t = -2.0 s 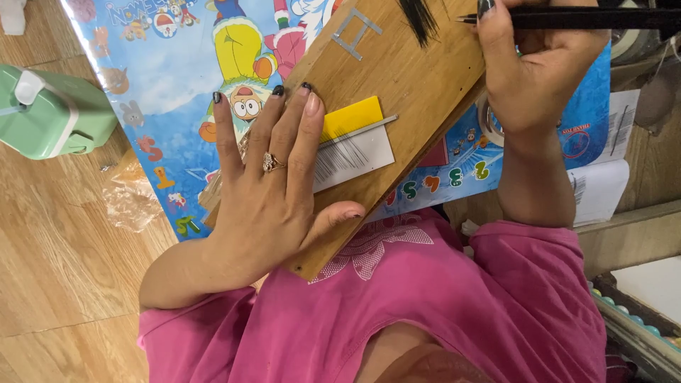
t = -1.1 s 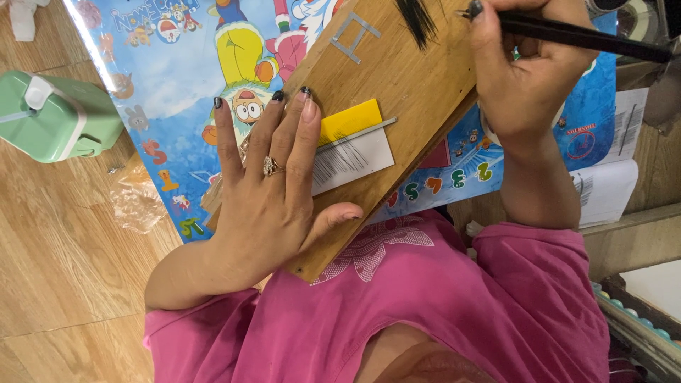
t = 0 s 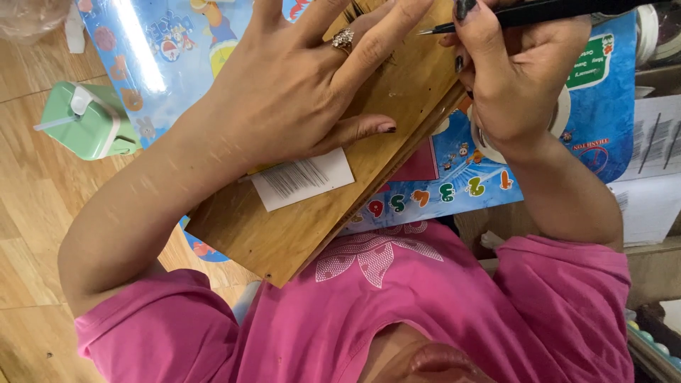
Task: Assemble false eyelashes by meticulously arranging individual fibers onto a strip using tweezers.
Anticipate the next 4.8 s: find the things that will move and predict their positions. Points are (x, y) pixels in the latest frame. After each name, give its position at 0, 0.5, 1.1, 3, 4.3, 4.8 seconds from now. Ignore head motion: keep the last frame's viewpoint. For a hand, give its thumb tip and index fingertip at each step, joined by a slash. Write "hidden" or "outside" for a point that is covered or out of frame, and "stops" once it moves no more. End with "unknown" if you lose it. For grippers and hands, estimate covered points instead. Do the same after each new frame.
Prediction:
black tweezers: (532, 14) (530, 16) (535, 40) (547, 44) (452, 19) (453, 19)
left hand: (403, 127)/(419, 1) (400, 128)/(411, 4) (391, 130)/(402, 7) unknown
right hand: (472, 1)/(468, 45) (473, 4)/(472, 38) (440, 25)/(450, 30) (455, 16)/(464, 31) (373, 32)/(380, 58) (367, 33)/(375, 56)

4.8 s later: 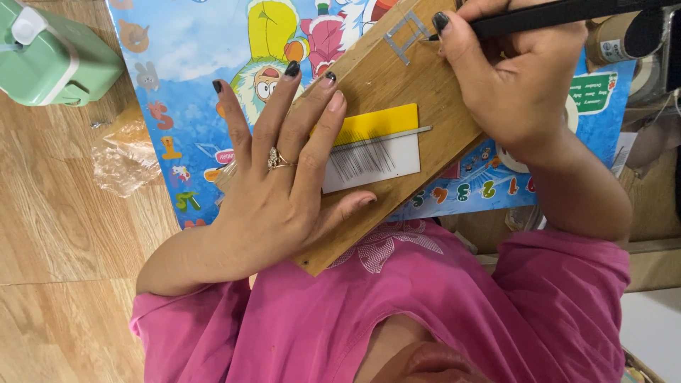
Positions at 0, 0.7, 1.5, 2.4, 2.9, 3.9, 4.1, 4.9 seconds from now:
black tweezers: (548, 14) (489, 162) (477, 173) (472, 176) (465, 177) (590, 64) (600, 64) (594, 73)
left hand: (381, 191)/(336, 103) (359, 160)/(344, 100) (352, 153)/(339, 107) (377, 158)/(362, 127) (369, 158)/(361, 127) (358, 173)/(350, 140) (359, 174)/(350, 143) (360, 178)/(350, 145)
right hand: (450, 10)/(451, 35) (427, 146)/(427, 171) (421, 158)/(417, 174) (419, 157)/(423, 178) (414, 161)/(426, 179) (556, 47)/(563, 48) (534, 38)/(550, 37) (523, 33)/(525, 50)

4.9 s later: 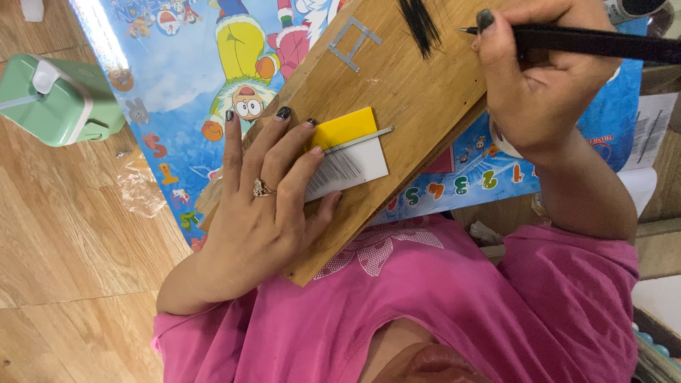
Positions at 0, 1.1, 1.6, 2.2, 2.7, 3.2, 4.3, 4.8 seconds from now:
black tweezers: (580, 41) (570, 49) (568, 33) (496, 27) (494, 48) (509, 28) (498, 44) (534, 84)
right hand: (493, 8)/(499, 26) (481, 9)/(487, 19) (484, 2)/(496, 13) (401, 27)/(414, 35) (393, 36)/(404, 42) (425, 30)/(437, 41) (394, 36)/(410, 45) (458, 72)/(475, 101)

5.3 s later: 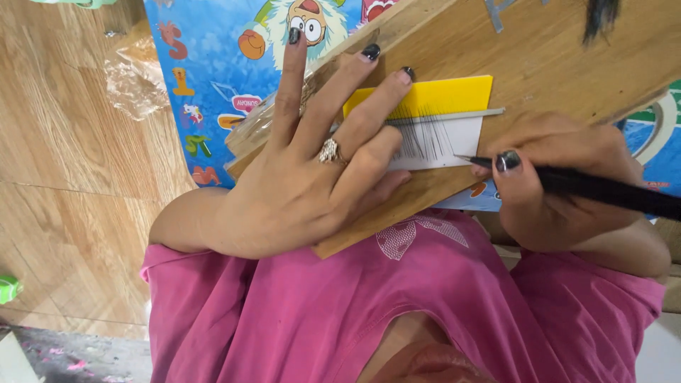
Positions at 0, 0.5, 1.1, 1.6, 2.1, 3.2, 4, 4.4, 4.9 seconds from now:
black tweezers: (580, 185) (554, 199) (545, 197) (542, 198) (539, 200) (560, 188) outside outside outside
left hand: (417, 158)/(380, 137) (413, 158)/(377, 144) (441, 172)/(421, 126) (433, 169)/(426, 121) (430, 162)/(424, 120) (400, 152)/(365, 158) (424, 186)/(422, 128) (420, 181)/(419, 129) (417, 183)/(416, 130)
right hand: (504, 148)/(490, 176) (487, 172)/(474, 181) (482, 169)/(467, 179) (478, 173)/(466, 185) (479, 177)/(466, 186) (505, 164)/(500, 170) outside outside outside

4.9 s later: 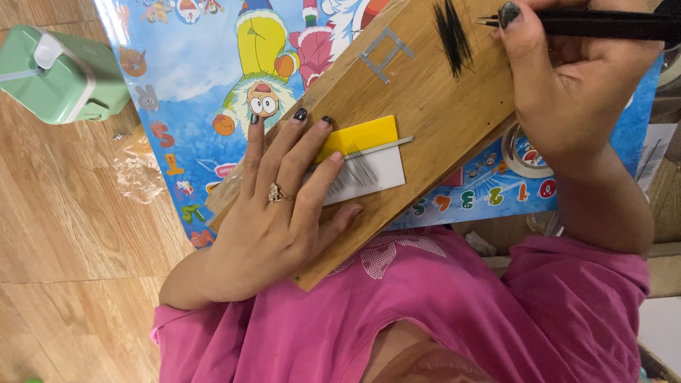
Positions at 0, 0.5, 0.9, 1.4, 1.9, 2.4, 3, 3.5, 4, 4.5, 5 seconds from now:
black tweezers: (591, 23) (608, 11) (623, 26) (529, 61) (527, 71) (522, 65) (461, 17) (455, 25) (525, 156) (477, 189) (475, 189)
left hand: (363, 203)/(339, 160) (364, 199)/(341, 158) (362, 197)/(340, 155) (364, 196)/(343, 157) (362, 193)/(341, 155) (362, 193)/(341, 156) (349, 190)/(344, 154) (336, 184)/(342, 155) (358, 193)/(334, 155) (350, 176)/(335, 143) (390, 176)/(348, 146)
right hand: (516, 2)/(524, 11) outside (572, 2)/(555, 28) (426, 39)/(436, 48) (446, 49)/(460, 52) (438, 46)/(448, 59) (420, 31)/(431, 34) (425, 45)/(491, 53) (469, 148)/(480, 164) (423, 173)/(424, 180) (421, 177)/(419, 180)

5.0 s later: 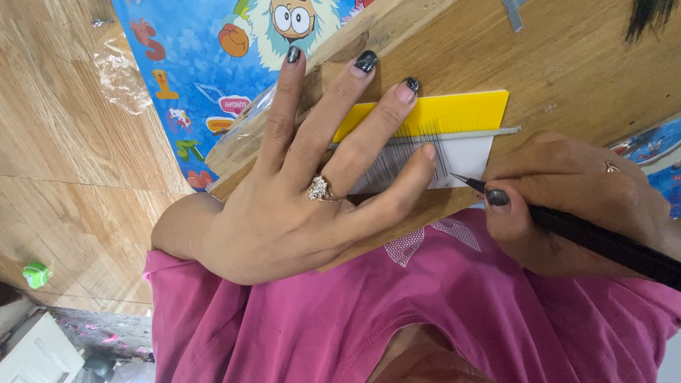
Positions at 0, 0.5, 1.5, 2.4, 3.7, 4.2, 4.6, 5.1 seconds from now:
black tweezers: (575, 231) (570, 229) (583, 215) (677, 197) (625, 255) outside outside outside
blue cartoon-print lap table: (406, 11) (406, 11) (406, 11) (406, 11) (406, 11) (406, 11) outside (445, 8)
left hand: (460, 188)/(422, 148) (455, 187)/(439, 140) (414, 170)/(427, 140) (411, 182)/(457, 134) (263, 367)/(246, 287) (51, 294)/outside (166, 90)/(113, 38) (176, 87)/(134, 52)
right hand: (501, 195)/(490, 189) (497, 193)/(488, 194) (530, 228)/(524, 192) (545, 181)/(557, 182) (533, 224)/(534, 208) outside outside outside

